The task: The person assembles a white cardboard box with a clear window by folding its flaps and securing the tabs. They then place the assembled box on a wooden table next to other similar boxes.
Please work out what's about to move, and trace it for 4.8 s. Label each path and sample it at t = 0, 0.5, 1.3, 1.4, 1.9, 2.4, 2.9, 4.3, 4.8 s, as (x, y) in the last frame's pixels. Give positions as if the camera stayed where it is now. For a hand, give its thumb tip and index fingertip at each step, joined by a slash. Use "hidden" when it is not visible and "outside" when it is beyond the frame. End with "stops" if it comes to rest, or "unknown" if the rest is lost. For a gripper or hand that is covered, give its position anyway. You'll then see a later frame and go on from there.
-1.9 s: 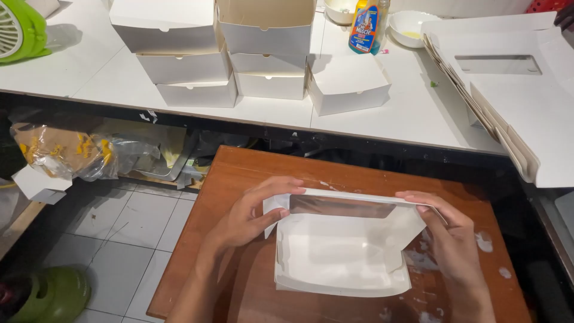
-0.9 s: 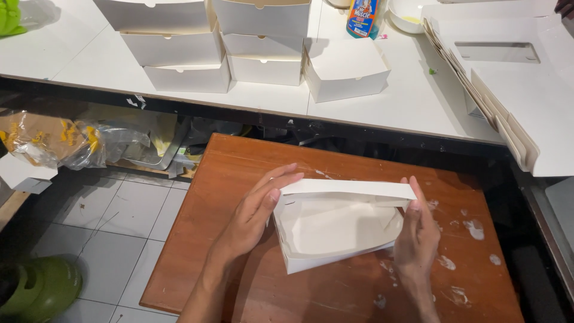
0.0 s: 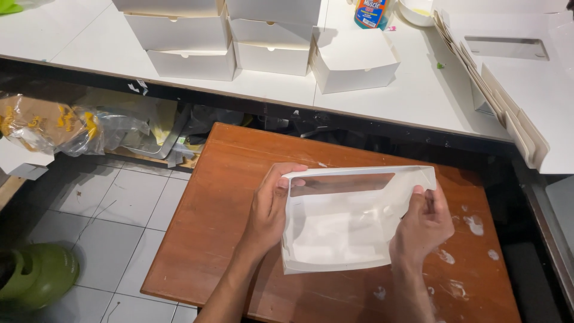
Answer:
left hand: (282, 179)/(305, 169) (278, 177)/(297, 165) (279, 178)/(302, 173) (279, 178)/(302, 173) (282, 177)/(303, 170) (286, 167)/(308, 165) (286, 172)/(309, 168) (288, 182)/(309, 173) (294, 196)/(303, 172)
right hand: (420, 188)/(420, 182) (417, 193)/(430, 195) (421, 195)/(440, 187) (421, 195)/(438, 184) (419, 194)/(428, 183) (414, 191)/(433, 166) (404, 203)/(433, 180) (425, 178)/(435, 167) (418, 188)/(421, 174)

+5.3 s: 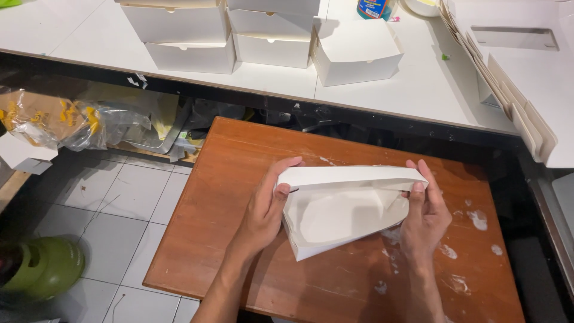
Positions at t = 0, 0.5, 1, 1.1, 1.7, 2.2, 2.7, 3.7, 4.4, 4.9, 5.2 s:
white cardboard box with clear window: (348, 208) (352, 217) (350, 216) (350, 216) (350, 213) (351, 215) (350, 214) (346, 220) (343, 218) (345, 215) (339, 215)
left hand: (284, 182)/(300, 159) (284, 181)/(303, 164) (284, 189)/(304, 171) (283, 189)/(305, 171) (284, 189)/(303, 172) (294, 184)/(305, 170) (288, 182)/(299, 160) (293, 190)/(297, 175) (290, 184)/(297, 169) (278, 179)/(292, 155) (262, 161)/(282, 145)
right hand: (419, 185)/(420, 163) (439, 184)/(433, 173) (435, 183)/(429, 188) (434, 187)/(422, 195) (424, 198)/(426, 165) (416, 205)/(413, 181) (414, 207)/(409, 180) (414, 226)/(413, 201) (400, 203)/(399, 204) (382, 227)/(399, 195) (390, 220)/(402, 191)

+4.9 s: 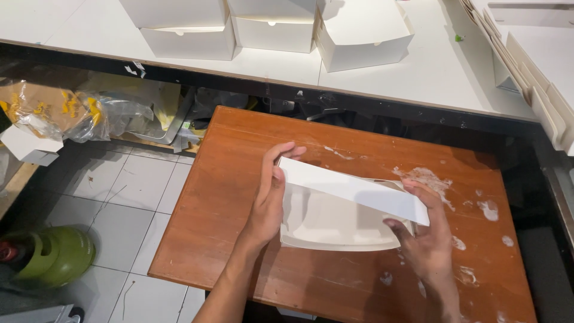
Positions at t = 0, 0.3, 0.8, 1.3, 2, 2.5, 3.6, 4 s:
left hand: (277, 170)/(293, 145) (261, 152)/(283, 134) (277, 210)/(299, 190) (278, 234)/(290, 206) (274, 222)/(284, 197) (296, 236)/(281, 197) (295, 236)/(288, 204) (297, 244)/(284, 199)
right hand: (388, 219)/(406, 185) (395, 212)/(409, 181) (405, 229)/(402, 207) (401, 237)/(414, 211) (407, 249)/(410, 218) (402, 247)/(412, 213) (389, 242)/(412, 216) (413, 228)/(419, 206)

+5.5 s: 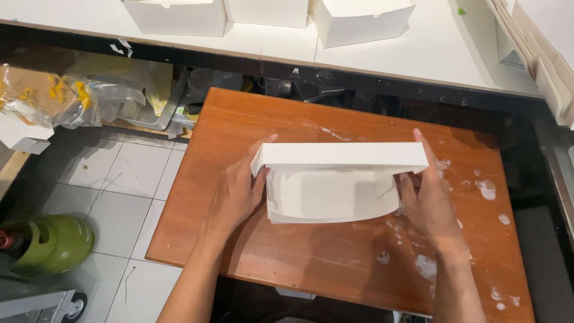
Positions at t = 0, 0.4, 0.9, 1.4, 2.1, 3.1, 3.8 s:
left hand: (263, 173)/(268, 139) (267, 173)/(272, 135) (265, 169)/(277, 142) (264, 163)/(272, 169) (270, 164)/(276, 135) (269, 165)/(283, 133) (277, 170)/(288, 142)
right hand: (402, 177)/(418, 127) (387, 178)/(409, 131) (414, 173)/(421, 162) (426, 167)/(425, 167) (412, 188)/(420, 164) (416, 189)/(413, 165) (406, 208)/(410, 177)

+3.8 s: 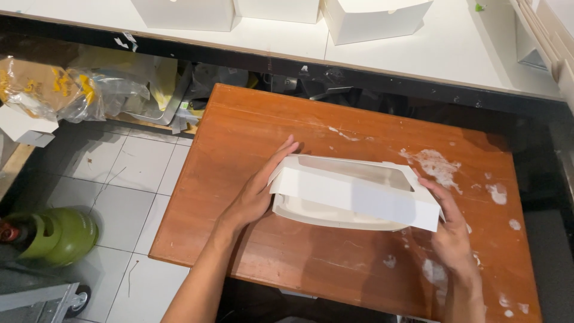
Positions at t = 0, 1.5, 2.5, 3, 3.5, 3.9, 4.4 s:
white cardboard box with clear window: (350, 193) (344, 198) (345, 189) (346, 191) (347, 186) (351, 189) (276, 135)
left hand: (287, 174)/(297, 144) (304, 205)/(293, 168) (308, 215)/(282, 159) (307, 218)/(279, 160) (299, 203)/(280, 164) (283, 199)/(279, 164) (211, 132)/(217, 109)
right hand: (417, 213)/(422, 182) (407, 209)/(404, 188) (372, 230)/(405, 186) (385, 225)/(415, 185) (376, 224)/(413, 190) (405, 243)/(416, 200) (316, 163)/(330, 131)

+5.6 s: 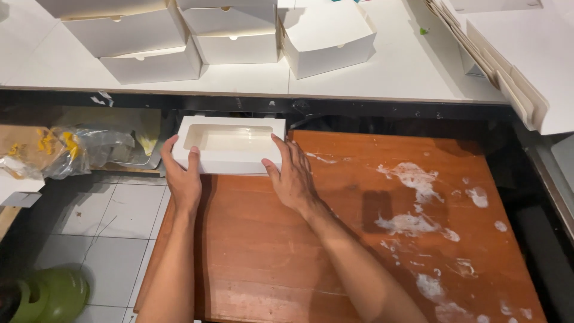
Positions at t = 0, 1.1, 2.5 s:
flat unfolded white box blank with window: (525, 45) (525, 45) outside
left hand: (193, 153)/(176, 143) (225, 156)/(220, 139) (216, 156)/(215, 140)
right hand: (264, 160)/(273, 136) (270, 162)/(278, 137) (556, 119)/(561, 123)

